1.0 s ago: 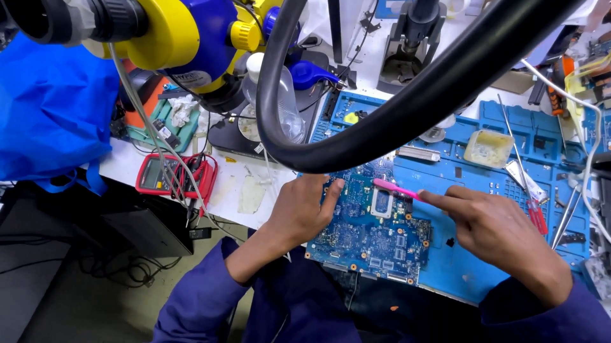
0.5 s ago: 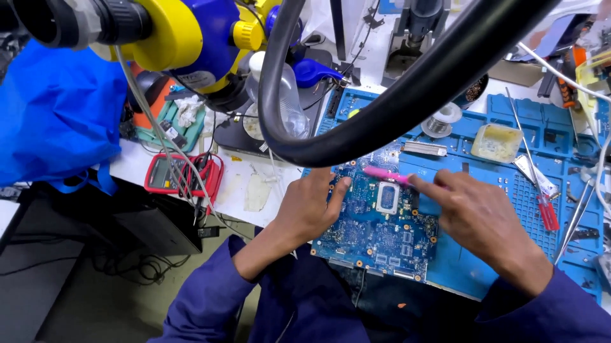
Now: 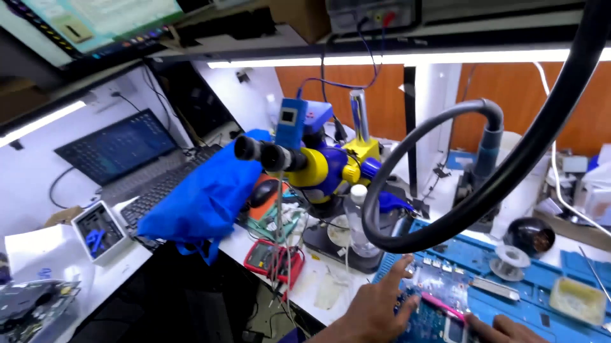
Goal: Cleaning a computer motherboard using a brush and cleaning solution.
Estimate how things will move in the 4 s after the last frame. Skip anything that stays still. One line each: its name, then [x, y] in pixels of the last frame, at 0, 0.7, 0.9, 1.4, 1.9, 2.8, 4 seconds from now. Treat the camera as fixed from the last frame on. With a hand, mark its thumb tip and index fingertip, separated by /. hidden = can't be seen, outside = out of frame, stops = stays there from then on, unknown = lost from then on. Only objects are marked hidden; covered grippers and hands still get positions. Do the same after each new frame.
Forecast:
pink toothbrush: [451, 311] [467, 294] [464, 300] [475, 296] [487, 327] outside [490, 322]
left hand: [414, 295]/[409, 255] [407, 290]/[401, 242] [414, 296]/[410, 257] [408, 294]/[402, 256] [413, 296]/[405, 253] [416, 308]/[406, 262] [414, 309]/[407, 267]
right hand: outside/[466, 305] [496, 307]/[472, 284] [513, 332]/[484, 304] [512, 311]/[492, 300] [524, 336]/[498, 318] outside/[507, 340] outside/[514, 327]

